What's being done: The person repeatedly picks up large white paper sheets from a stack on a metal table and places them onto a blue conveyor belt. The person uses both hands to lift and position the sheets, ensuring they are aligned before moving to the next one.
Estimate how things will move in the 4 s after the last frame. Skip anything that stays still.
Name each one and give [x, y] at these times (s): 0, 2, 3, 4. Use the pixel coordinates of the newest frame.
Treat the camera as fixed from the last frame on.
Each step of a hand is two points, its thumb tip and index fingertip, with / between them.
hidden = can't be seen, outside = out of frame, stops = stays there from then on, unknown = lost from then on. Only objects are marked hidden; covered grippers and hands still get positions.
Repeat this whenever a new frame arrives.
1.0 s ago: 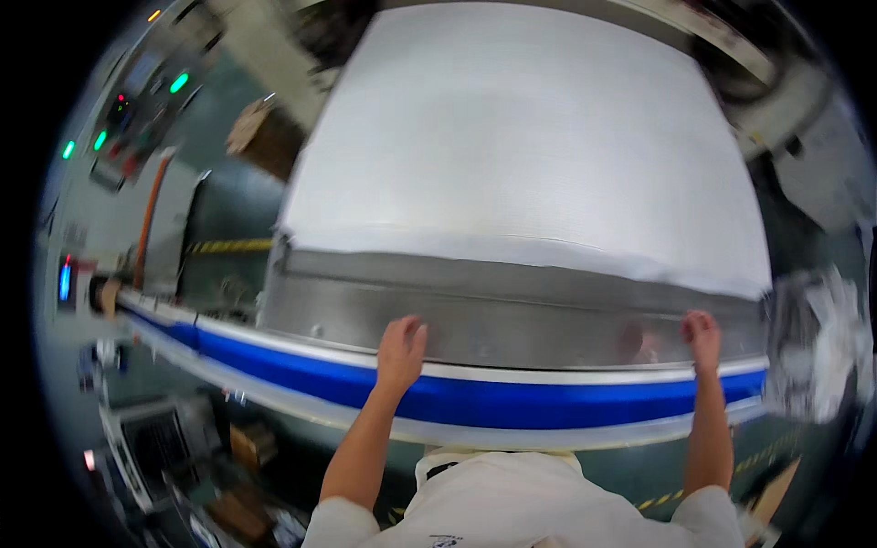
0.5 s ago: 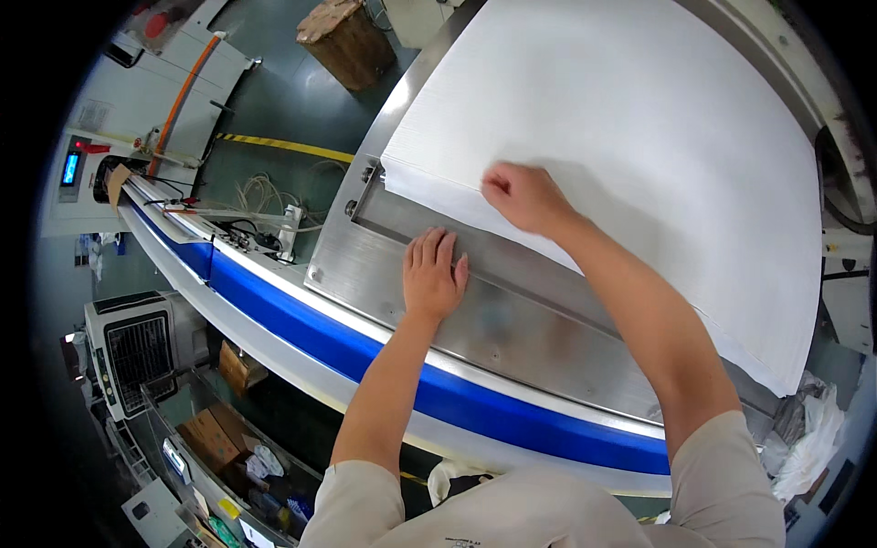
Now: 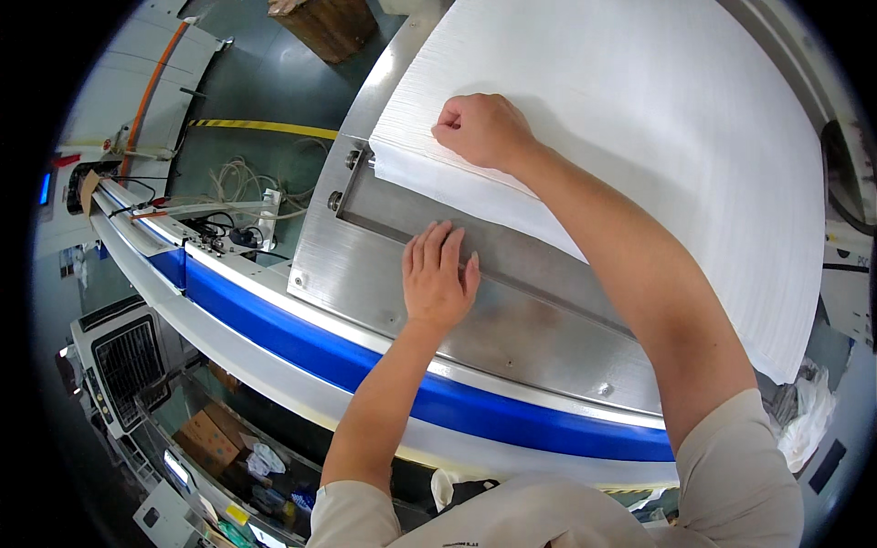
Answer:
large white paper sheet: [555, 219] [594, 273] [655, 316] [594, 455]
left hand: [470, 258]/[460, 230] [361, 198]/[382, 160] [289, 158]/[295, 151] [285, 358]/[285, 351]
right hand: [443, 130]/[451, 129] [633, 260]/[634, 268] [776, 379]/[775, 374] [740, 465]/[739, 466]

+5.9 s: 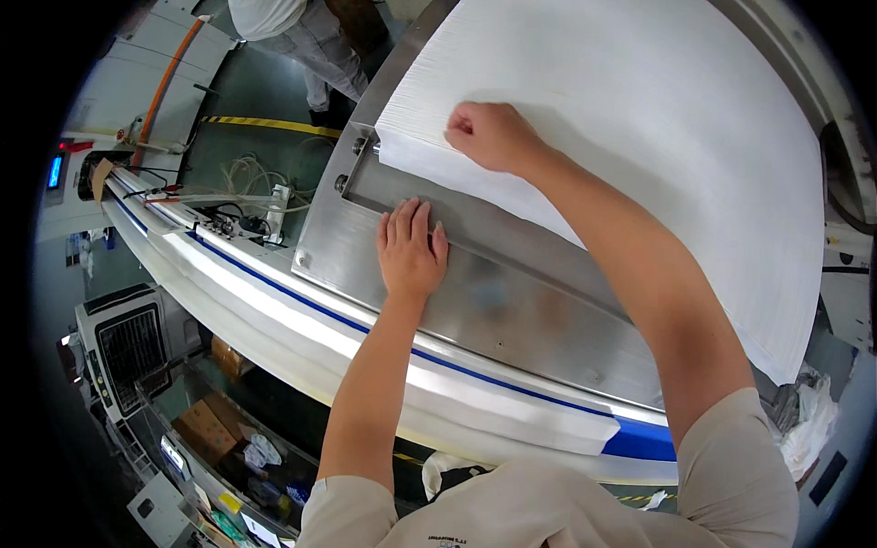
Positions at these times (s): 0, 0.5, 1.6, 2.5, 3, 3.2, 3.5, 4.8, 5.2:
large white paper sheet: hidden [547, 200] [596, 251] [658, 303] [645, 310] [662, 311] [648, 332] [557, 434] [537, 412]
left hand: [437, 228]/[426, 204] [426, 209]/[413, 182] [389, 184]/[396, 154] [320, 133]/[319, 117] [342, 134]/[346, 131] [303, 135]/[318, 122] [261, 212]/[284, 196] [304, 274]/[304, 255] [326, 279]/[326, 265]
right hand: [454, 135]/[458, 135] [446, 115]/[450, 116] [517, 193]/[524, 202] [775, 361]/[774, 361] [781, 388]/[781, 379] [799, 398]/[800, 387] [786, 431]/[788, 419] [712, 476]/[716, 464] [707, 458]/[709, 452]

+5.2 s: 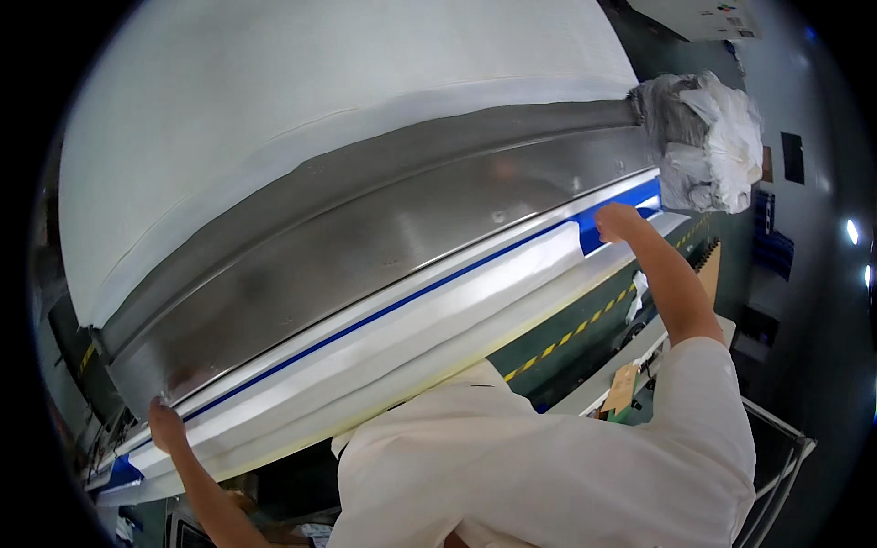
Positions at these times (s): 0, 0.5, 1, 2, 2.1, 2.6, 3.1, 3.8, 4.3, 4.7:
large white paper sheet: hidden hidden hidden [161, 227] [165, 231] [191, 224] [346, 157] [376, 142] [339, 178] [407, 341]
left hand: [160, 407]/[156, 398] [143, 325]/[129, 321] [147, 318]/[133, 314] [109, 304]/[95, 299] [112, 310]/[98, 306] [113, 330]/[100, 310] [107, 312]/[107, 301] [96, 331]/[99, 321] [90, 402]/[91, 382] [177, 462]/[179, 459]
right hand: [607, 239]/[606, 232] [399, 198]/[406, 193] [99, 269]/[103, 259] [98, 259]/[101, 255] [97, 262]/[100, 257] [175, 219]/[192, 213] [533, 70]/[548, 92] [624, 103]/[621, 99] [696, 133]/[688, 122] [663, 216]/[663, 215]

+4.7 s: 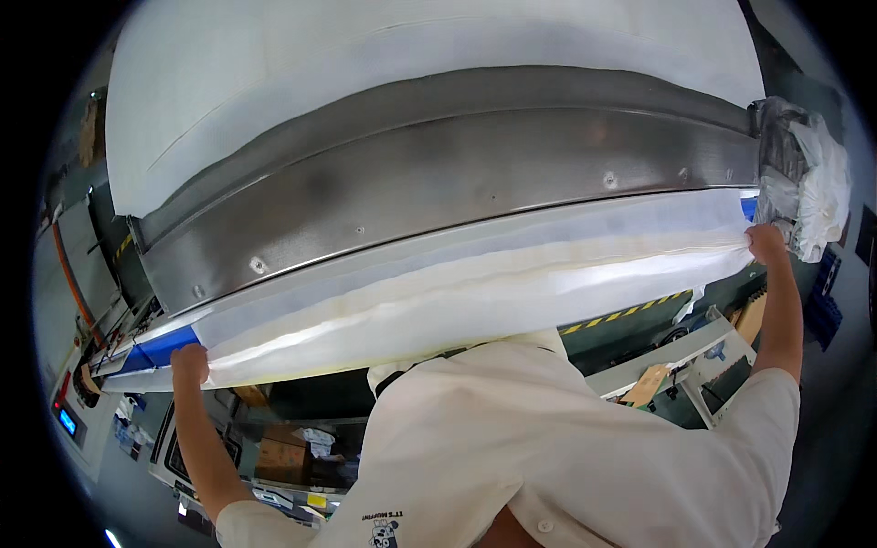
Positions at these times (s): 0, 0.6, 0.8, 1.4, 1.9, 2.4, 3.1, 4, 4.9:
large white paper sheet: [480, 288] [414, 301] [462, 285] [531, 261] [465, 294] [365, 319] stops
left hand: [198, 364]/[201, 360] [179, 353]/[175, 352] [177, 334]/[172, 320] [203, 291]/[200, 283] [532, 259]/[539, 241] [383, 206]/[389, 198] [197, 226]/[182, 219] [189, 220]/[173, 212] [149, 204]/[134, 202]
right hand: [751, 236]/[749, 235] [742, 241]/[742, 241] [745, 250]/[745, 248] [724, 233]/[723, 224] [666, 269]/[660, 254] [593, 281]/[589, 265] [380, 173]/[389, 166] [140, 162]/[146, 153] [141, 161]/[146, 155]

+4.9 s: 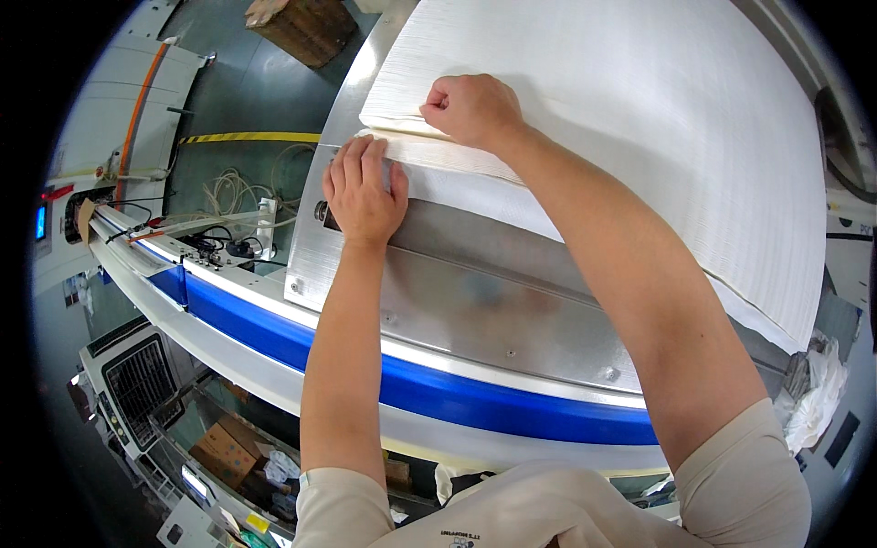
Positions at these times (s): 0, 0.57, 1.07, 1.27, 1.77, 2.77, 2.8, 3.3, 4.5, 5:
large white paper sheet: [548, 195] [573, 220] [649, 269] [671, 280] [660, 285] [598, 423] [594, 426] [561, 426] [456, 413] [456, 413]
left hand: [396, 163]/[382, 139] [378, 182]/[379, 157] [362, 148]/[366, 142] [343, 139]/[340, 137] [267, 161]/[269, 150] [272, 350]/[273, 345] [275, 354]/[275, 349] [264, 330]/[257, 326] [408, 249]/[392, 226] [436, 233]/[422, 209]
right hand: [433, 110]/[437, 110] [464, 158]/[476, 163] [764, 307]/[758, 320] [780, 313]/[774, 330] [782, 338]/[783, 334] [762, 439]/[761, 436] [760, 440]/[758, 438] [747, 442]/[746, 442] [700, 375]/[701, 373] [474, 144]/[481, 141]

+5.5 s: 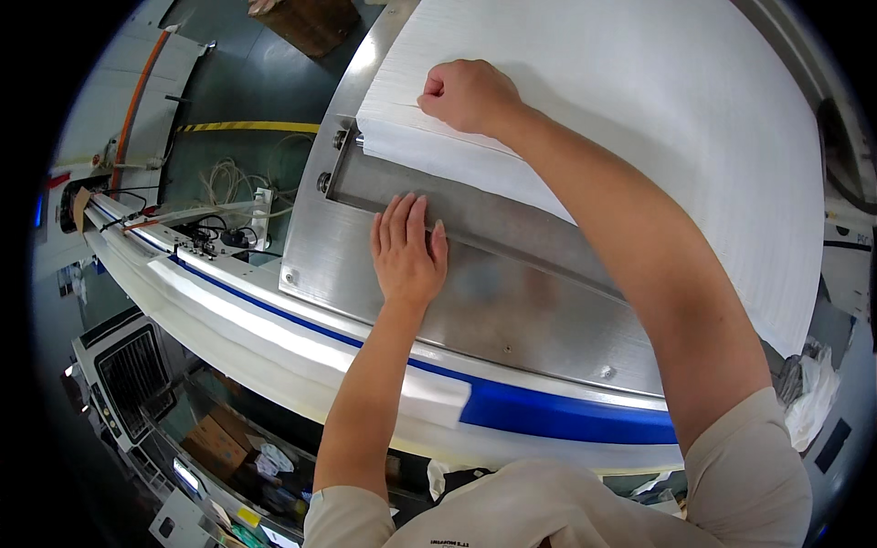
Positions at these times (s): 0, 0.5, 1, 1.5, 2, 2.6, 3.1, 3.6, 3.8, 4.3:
large white paper sheet: [541, 181] [549, 181] [599, 231] [669, 282] [684, 287] [728, 313] [634, 423] [590, 431] [585, 428] [621, 432]
left hand: [434, 223]/[420, 196] [401, 137]/[394, 106] [361, 173]/[373, 139] [341, 133]/[342, 126] [296, 134]/[294, 127] [272, 130]/[291, 117] [263, 334]/[267, 326] [295, 346]/[289, 341] [271, 331]/[263, 326] [330, 309]/[323, 293]
right hand: [432, 102]/[435, 100] [434, 96]/[441, 97] [558, 191]/[569, 201] [773, 314]/[764, 324] [782, 350]/[782, 342] [806, 374]/[806, 365] [762, 439]/[760, 432] [745, 449]/[745, 451] [742, 444]/[741, 445] [730, 448]/[731, 439]

